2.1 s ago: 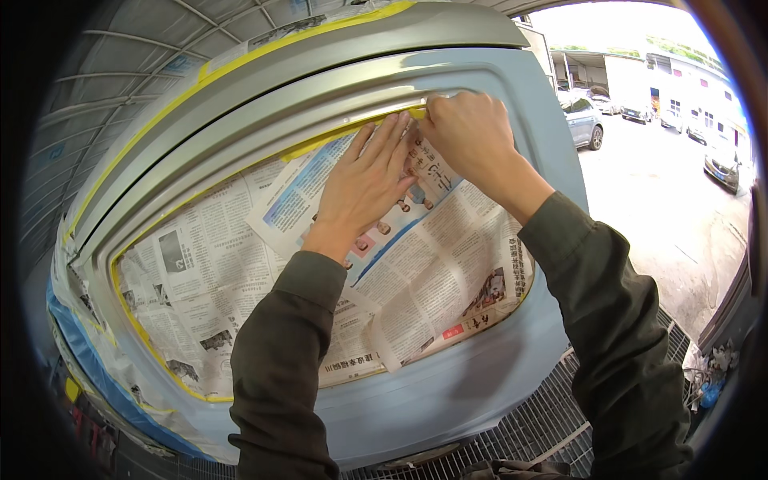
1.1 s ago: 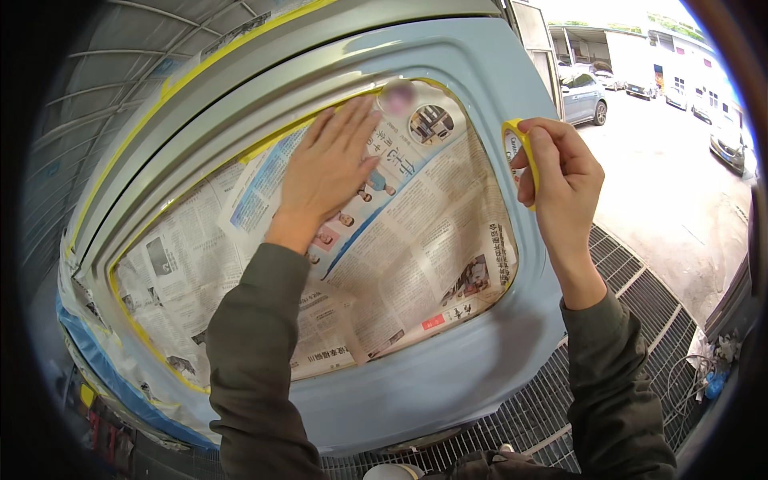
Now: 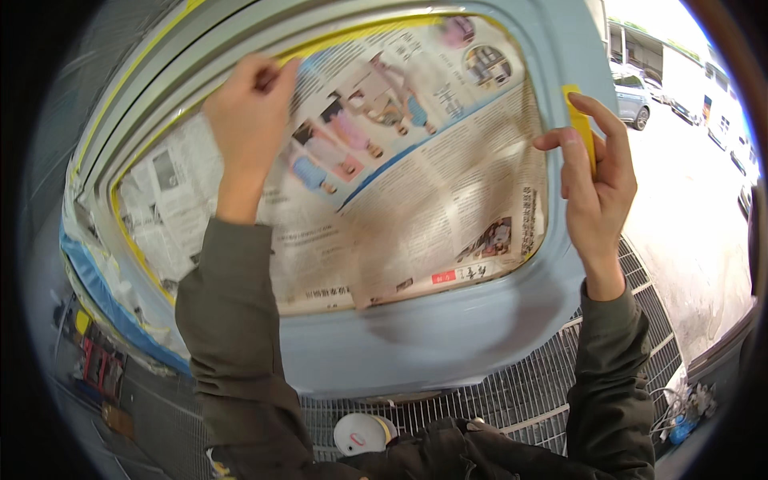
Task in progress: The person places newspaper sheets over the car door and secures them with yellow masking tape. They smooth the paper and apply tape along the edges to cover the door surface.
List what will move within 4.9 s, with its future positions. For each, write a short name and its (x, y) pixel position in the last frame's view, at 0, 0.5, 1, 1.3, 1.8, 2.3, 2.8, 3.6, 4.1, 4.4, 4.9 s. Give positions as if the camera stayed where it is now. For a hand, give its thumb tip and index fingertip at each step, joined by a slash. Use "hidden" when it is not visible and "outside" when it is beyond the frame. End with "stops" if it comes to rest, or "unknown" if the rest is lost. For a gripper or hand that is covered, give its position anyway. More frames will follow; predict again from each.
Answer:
yellow masking tape roll: (578, 132) (458, 167) (419, 132) (326, 168) (314, 78) (352, 17) (349, 19) (379, 49) (396, 69) (417, 85) (482, 132)
newspaper sheet with colour photos: (390, 144) (391, 149) (406, 145) (360, 159) (360, 159) (360, 159) (360, 159) (355, 160) (364, 153) (375, 148) (358, 174)
left hand: (297, 68)/(282, 80) (368, 242)/(383, 251) (369, 254)/(361, 242) (315, 198)/(304, 172) (261, 141)/(266, 142) (256, 122)/(260, 131) (281, 129)/(265, 114) (329, 139)/(290, 98) (346, 129)/(305, 82) (358, 113)/(322, 66) (332, 260)/(347, 255)
right hand: (567, 133)/(564, 100) (437, 220)/(420, 202) (419, 173)/(396, 143) (355, 185)/(302, 125) (306, 106)/(305, 77) (284, 62)/(302, 53) (297, 60)/(301, 58) (311, 61)/(334, 55) (353, 22)/(373, 29) (388, 25)/(399, 28) (479, 160)/(450, 114)

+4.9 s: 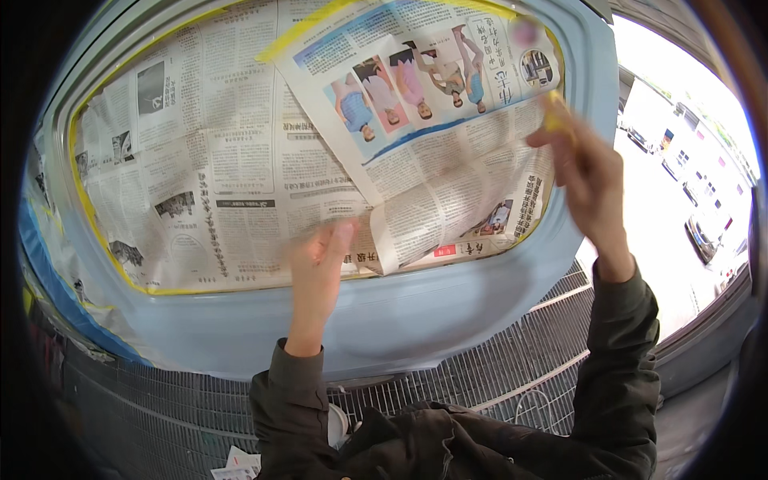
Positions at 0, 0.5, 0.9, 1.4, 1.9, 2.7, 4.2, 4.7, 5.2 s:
yellow masking tape roll: (557, 119) (506, 156) (499, 167) (460, 134) (497, 133) (502, 150) (503, 231) (503, 269) (502, 275)
newspaper sheet with colour photos: (420, 126) (423, 126) (431, 120) (421, 94) (414, 75) stops
left hand: (343, 222)/(352, 219) (395, 219)/(398, 208) (420, 251)/(422, 241) (392, 188)/(380, 179) (369, 159)/(361, 158) (365, 160)/(367, 158) (367, 238)/(355, 240) (349, 162)/(329, 169) (343, 160)/(312, 170)
right hand: (545, 140)/(536, 97) (471, 238)/(457, 176) (477, 233)/(444, 194) (445, 181)/(442, 174) (450, 158)/(460, 152) (470, 177)/(460, 156) (503, 213)/(487, 214) (518, 246)/(502, 248) (515, 258)/(500, 258)

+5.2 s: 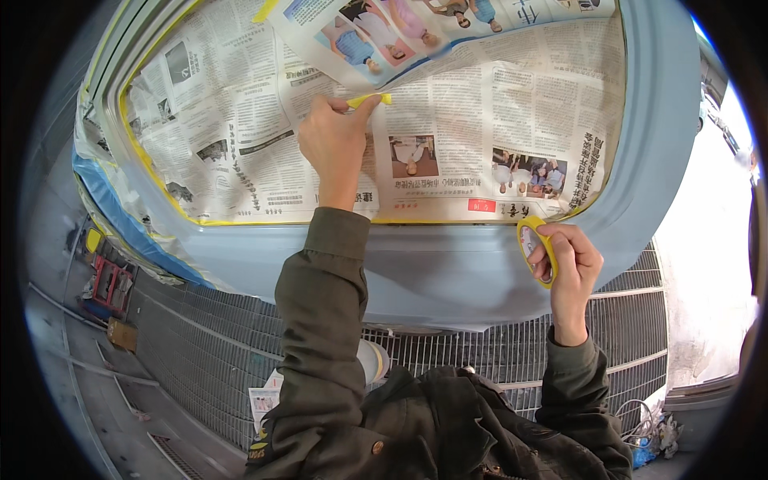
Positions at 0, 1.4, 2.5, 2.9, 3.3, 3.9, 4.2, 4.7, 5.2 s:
yellow masking tape roll: (538, 251) (491, 218) (452, 221) (402, 184) (392, 197) (387, 178) (383, 178) (394, 164) (394, 160)
left hand: (375, 101)/(342, 113) (425, 203)/(422, 180) (415, 230)/(411, 214) (393, 183)/(396, 174) (281, 48)/(282, 49) (290, 16)/(281, 14) (287, 17)/(276, 16) (320, 47)/(297, 52) (358, 88)/(336, 82)
right hand: (557, 233)/(539, 229) (493, 221)/(490, 174) (457, 226)/(457, 174) (410, 194)/(406, 137) (377, 170)/(377, 173) (371, 133)/(367, 148) (370, 134)/(366, 149) (378, 120)/(375, 136) (379, 118)/(376, 134)

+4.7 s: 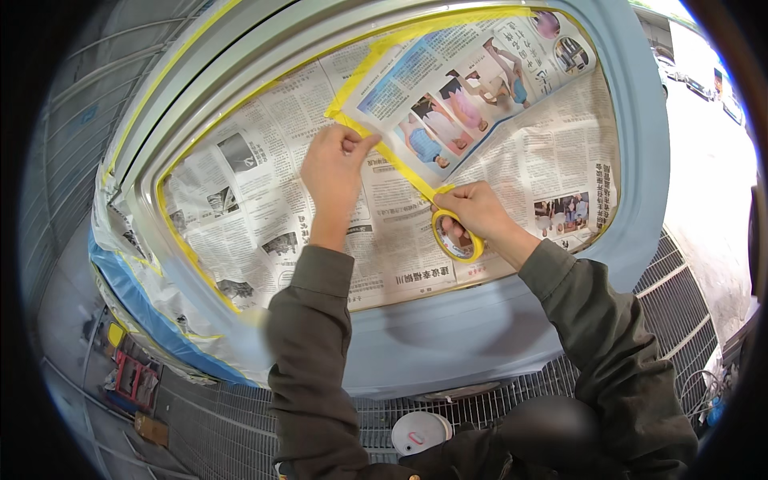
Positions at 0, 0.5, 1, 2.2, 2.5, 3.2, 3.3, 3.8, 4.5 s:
yellow masking tape roll: (457, 235) (455, 232) (439, 232) (501, 262) (509, 263) (505, 263) (503, 265) (497, 263) (529, 162)
left hand: (374, 139)/(353, 145) (415, 174)/(395, 170) (420, 174)/(399, 170) (403, 160)/(380, 163) (361, 131)/(337, 140) (406, 170)/(391, 181) (408, 173)/(396, 184) (427, 190)/(413, 199) (431, 191)/(428, 197)
right hand: (436, 200)/(435, 214) (435, 198)/(434, 212) (437, 191)/(428, 203) (507, 231)/(492, 233) (515, 235)/(501, 236) (508, 238)/(490, 238) (506, 238)/(487, 239) (500, 240)/(481, 239) (533, 171)/(529, 164)

